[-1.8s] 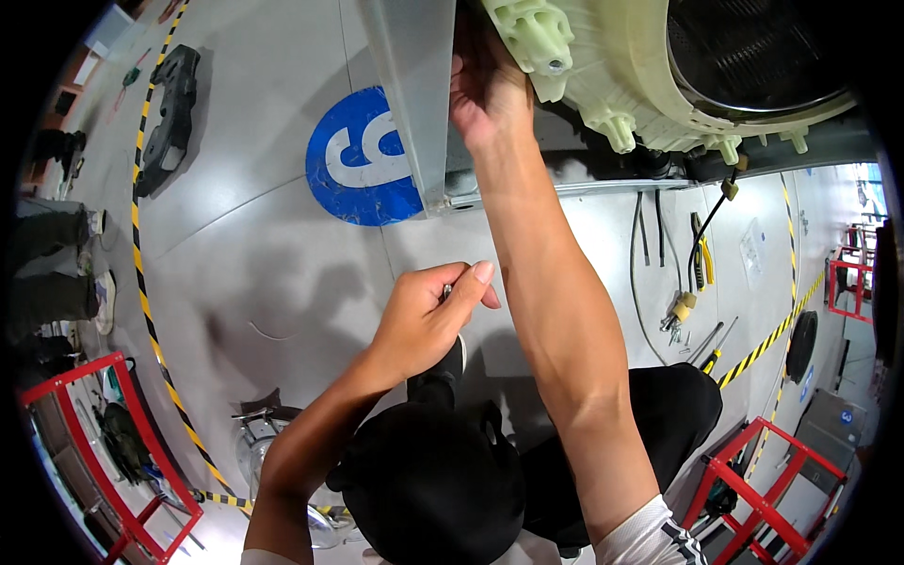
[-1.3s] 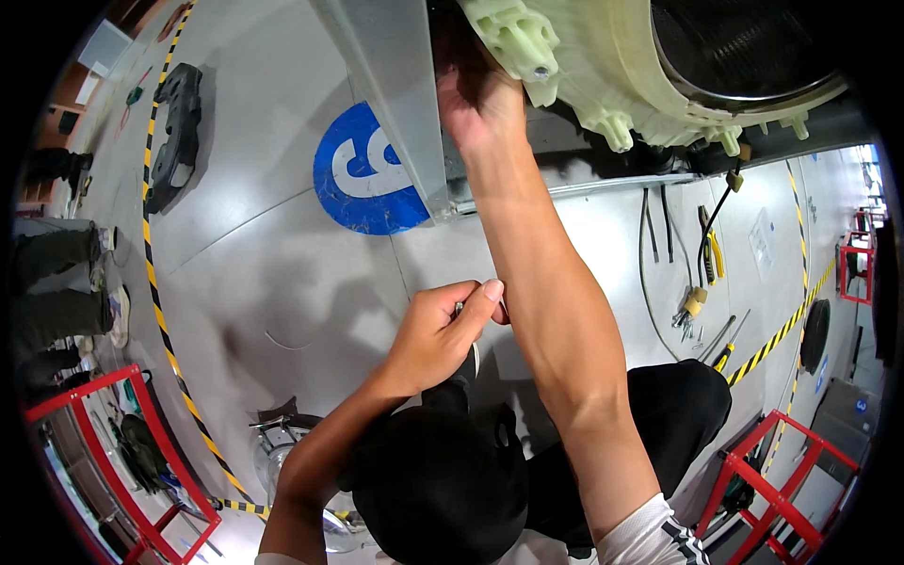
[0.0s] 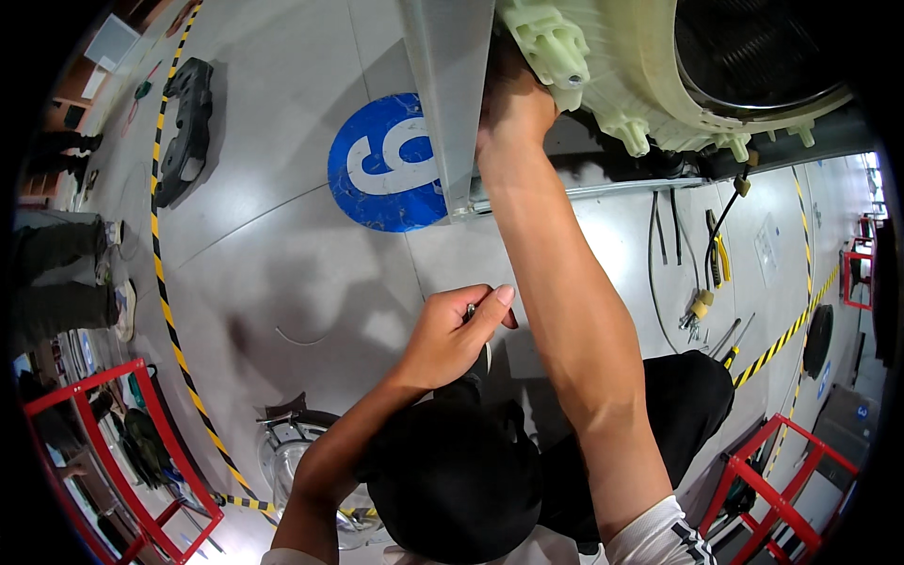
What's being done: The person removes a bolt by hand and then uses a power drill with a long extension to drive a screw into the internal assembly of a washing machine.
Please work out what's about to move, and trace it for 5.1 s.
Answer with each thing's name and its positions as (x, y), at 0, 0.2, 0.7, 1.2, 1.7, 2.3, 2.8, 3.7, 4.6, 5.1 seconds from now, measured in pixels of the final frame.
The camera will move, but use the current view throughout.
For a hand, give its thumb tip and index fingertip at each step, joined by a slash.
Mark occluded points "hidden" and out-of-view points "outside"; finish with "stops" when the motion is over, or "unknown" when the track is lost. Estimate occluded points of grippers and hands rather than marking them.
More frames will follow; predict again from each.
silver screw: (469, 311) (468, 311) (468, 312) (463, 312) (456, 309) (454, 307) (453, 306) (459, 300) (520, 187) (604, 184)
left hand: (506, 292)/(506, 326) (503, 294)/(504, 328) (505, 296)/(501, 328) (504, 299)/(499, 328) (494, 296)/(491, 328) (492, 294)/(489, 326) (490, 292)/(488, 325) (490, 305)/(498, 294) (522, 169)/(535, 162) (565, 138)/(563, 147)
right hand: (505, 37)/(521, 37) (511, 34)/(529, 35) (510, 43)/(521, 36) (516, 43)/(527, 42) (504, 36)/(495, 36) (499, 43)/(502, 34) (502, 46)/(501, 38) (502, 42)/(501, 39) (558, 192)/(540, 196) (616, 200)/(598, 191)

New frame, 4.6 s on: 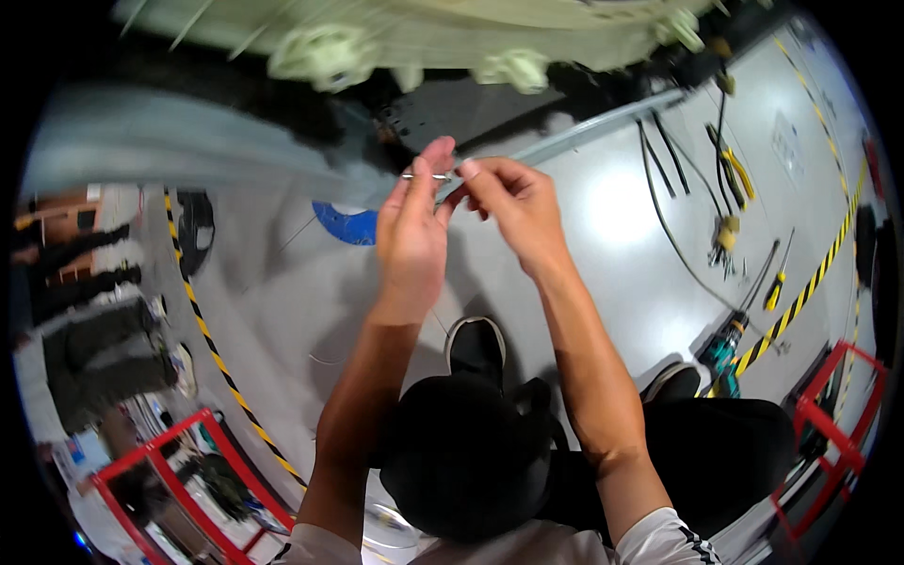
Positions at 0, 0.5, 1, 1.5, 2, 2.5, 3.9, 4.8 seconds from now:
silver screw: (429, 177) (537, 136) (636, 207) (592, 199) (592, 208) (524, 104) hidden hidden
left hand: (415, 161)/(443, 145) (475, 105)/(490, 112) (443, 46)/(440, 43) (408, 35)/(391, 40) (407, 22)/(407, 22) (421, 34)/(425, 34) (414, 55)/(441, 55) (411, 62)/(437, 62)
right hand: (468, 168)/(460, 176) (556, 148)/(538, 145) (656, 217)/(638, 213) (608, 209)/(594, 202) (607, 219)/(590, 213) (539, 122)/(522, 114) (459, 89)/(470, 71) (461, 86)/(473, 75)

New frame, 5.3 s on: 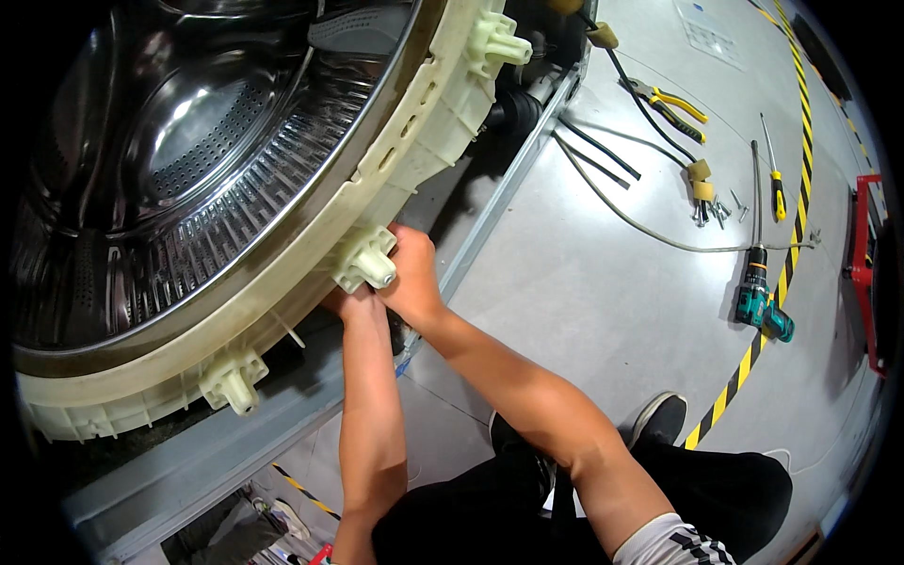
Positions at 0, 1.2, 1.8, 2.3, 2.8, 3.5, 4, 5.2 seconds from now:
right hand: (353, 253)/(360, 237) (354, 267)/(350, 253) (349, 265)/(354, 255) (346, 261)/(350, 250) (346, 270)/(344, 253) (347, 263)/(346, 244) (340, 260)/(340, 242) (638, 253)/(638, 249)

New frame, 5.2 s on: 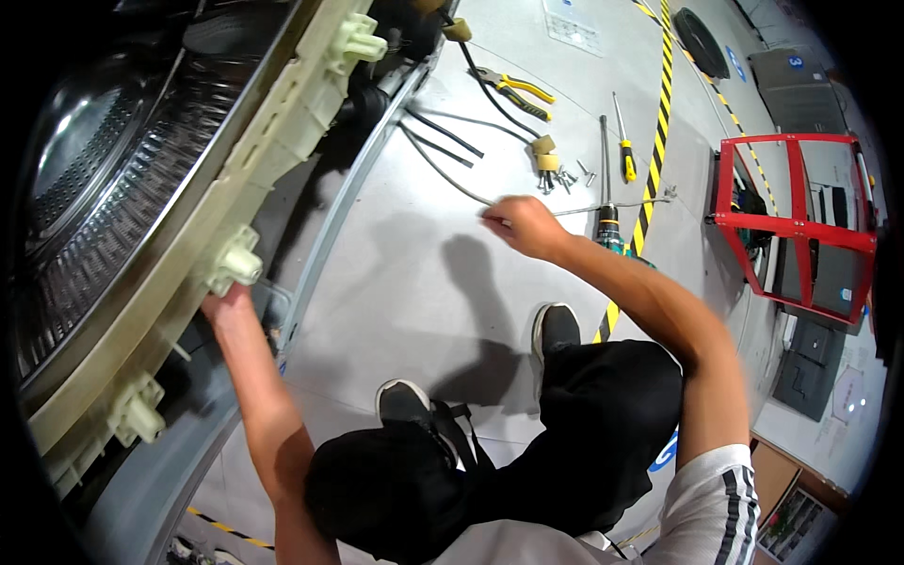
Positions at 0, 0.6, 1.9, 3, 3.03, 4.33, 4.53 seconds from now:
silver screw: hidden hidden (592, 203) (480, 208) (455, 209) hidden hidden
left hand: (179, 259)/(187, 228) (166, 246)/(171, 229) (206, 182)/(202, 165) (234, 172)/(223, 165) (232, 172)/(221, 165) (208, 211)/(218, 195) (198, 219)/(211, 197)
right hand: (489, 224)/(489, 221) (571, 192)/(573, 181) (600, 210)/(601, 212) (481, 187)/(469, 188) (464, 186)/(452, 184) (246, 192)/(247, 174) (247, 197)/(246, 179)

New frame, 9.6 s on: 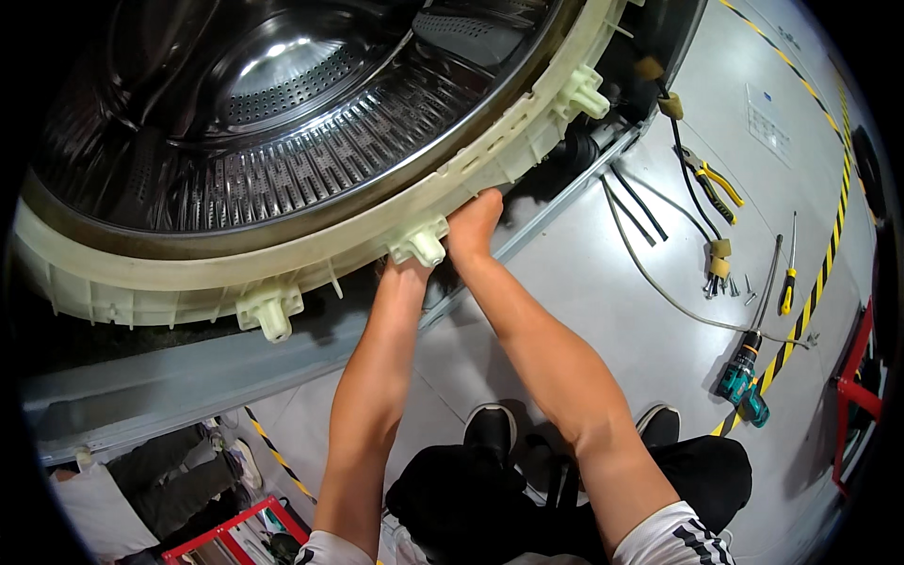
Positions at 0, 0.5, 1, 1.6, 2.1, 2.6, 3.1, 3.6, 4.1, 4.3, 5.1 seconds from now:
silver screw: hidden hidden hidden hidden hidden hidden (710, 293) (576, 138) (509, 93) (509, 89) (502, 87)
left hand: (401, 197)/(417, 187) (406, 195)/(424, 181) (408, 193)/(422, 177) (403, 190)/(408, 178) (366, 188)/(375, 177) (361, 181)/(369, 167) (378, 192)/(387, 186) (381, 187)/(390, 180) stops
right hand: (448, 184)/(451, 178) (454, 180)/(459, 173) (487, 235)/(493, 223) (740, 308)/(740, 297) (752, 345)/(755, 336) (704, 297)/(709, 291) (713, 309)/(717, 301) (591, 162)/(589, 150) (521, 116)/(516, 111) (518, 111)/(513, 112) (509, 100)/(507, 100)

